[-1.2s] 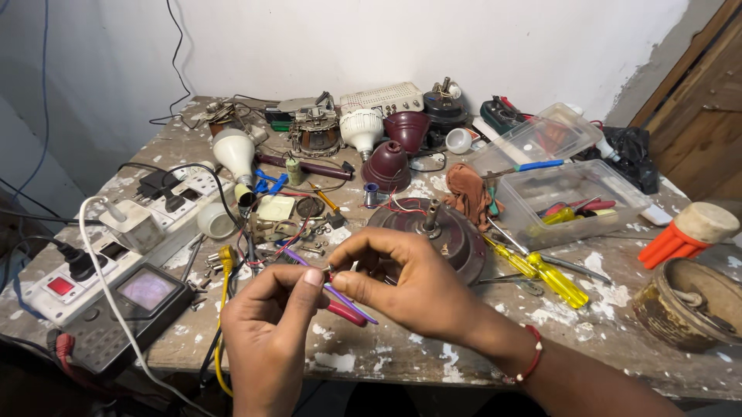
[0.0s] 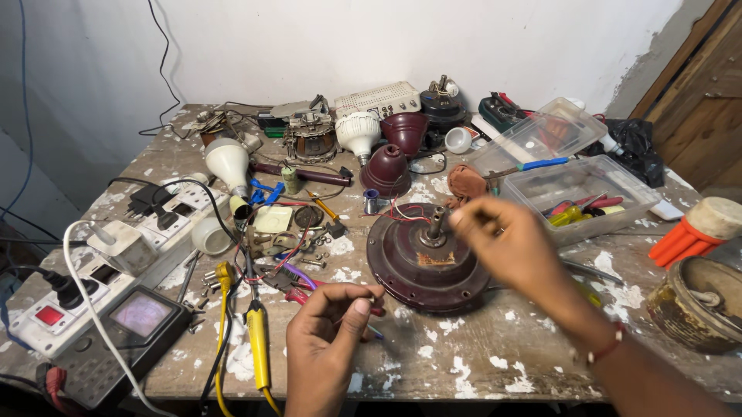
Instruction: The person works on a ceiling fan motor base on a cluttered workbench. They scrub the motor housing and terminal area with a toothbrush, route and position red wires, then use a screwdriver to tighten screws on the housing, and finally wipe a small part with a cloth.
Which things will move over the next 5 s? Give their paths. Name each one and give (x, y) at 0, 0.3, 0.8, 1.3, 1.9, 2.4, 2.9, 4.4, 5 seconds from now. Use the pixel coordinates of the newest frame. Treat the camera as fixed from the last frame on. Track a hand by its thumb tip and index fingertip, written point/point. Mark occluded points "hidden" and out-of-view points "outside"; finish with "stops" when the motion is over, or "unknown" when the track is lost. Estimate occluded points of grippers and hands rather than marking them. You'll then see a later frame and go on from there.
reddish-brown cloth: (466, 185) (466, 193) (462, 133) (572, 232) (456, 342) (435, 318) (437, 323) (447, 343) (435, 340)
small metal part: (373, 301) (354, 296) (340, 294) (367, 298) (418, 318) (411, 319) (405, 324) (437, 326) (436, 329)
left hand: (365, 305)/(368, 295) (346, 298)/(350, 288) (333, 299)/(337, 288) (365, 307)/(370, 293) (413, 323)/(417, 316) (410, 331)/(409, 316) (398, 337)/(399, 323) (435, 334)/(431, 329) (428, 327)/(425, 316)
right hand: (454, 223)/(457, 228) (460, 177)/(478, 160) (490, 108)/(503, 105) (620, 212)/(619, 199) (490, 328)/(482, 311) (437, 338)/(435, 321) (433, 326)/(431, 319) (462, 317)/(459, 312) (443, 329)/(444, 306)

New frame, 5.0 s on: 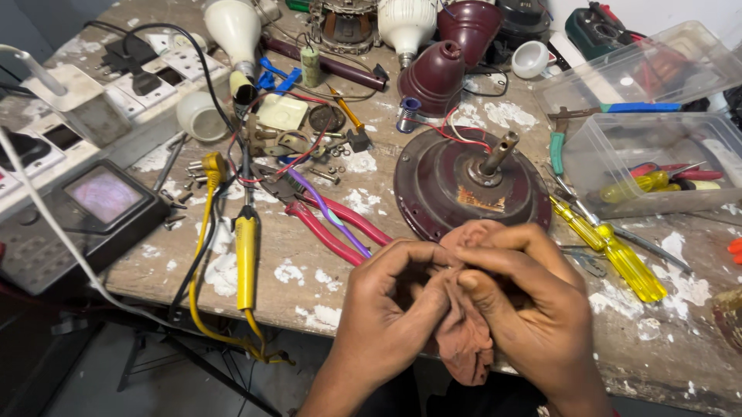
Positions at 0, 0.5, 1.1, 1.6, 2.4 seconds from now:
small metal part: (454, 281) (452, 283) (430, 273) (444, 274) (451, 280)
left hand: (445, 278)/(444, 263) (446, 283)/(447, 271) (423, 278)/(425, 259) (442, 283)/(440, 264) (443, 286)/(441, 269)
right hand: (464, 284)/(472, 257) (467, 275)/(465, 261) (466, 269)/(464, 259) (467, 285)/(465, 259) (473, 278)/(482, 264)

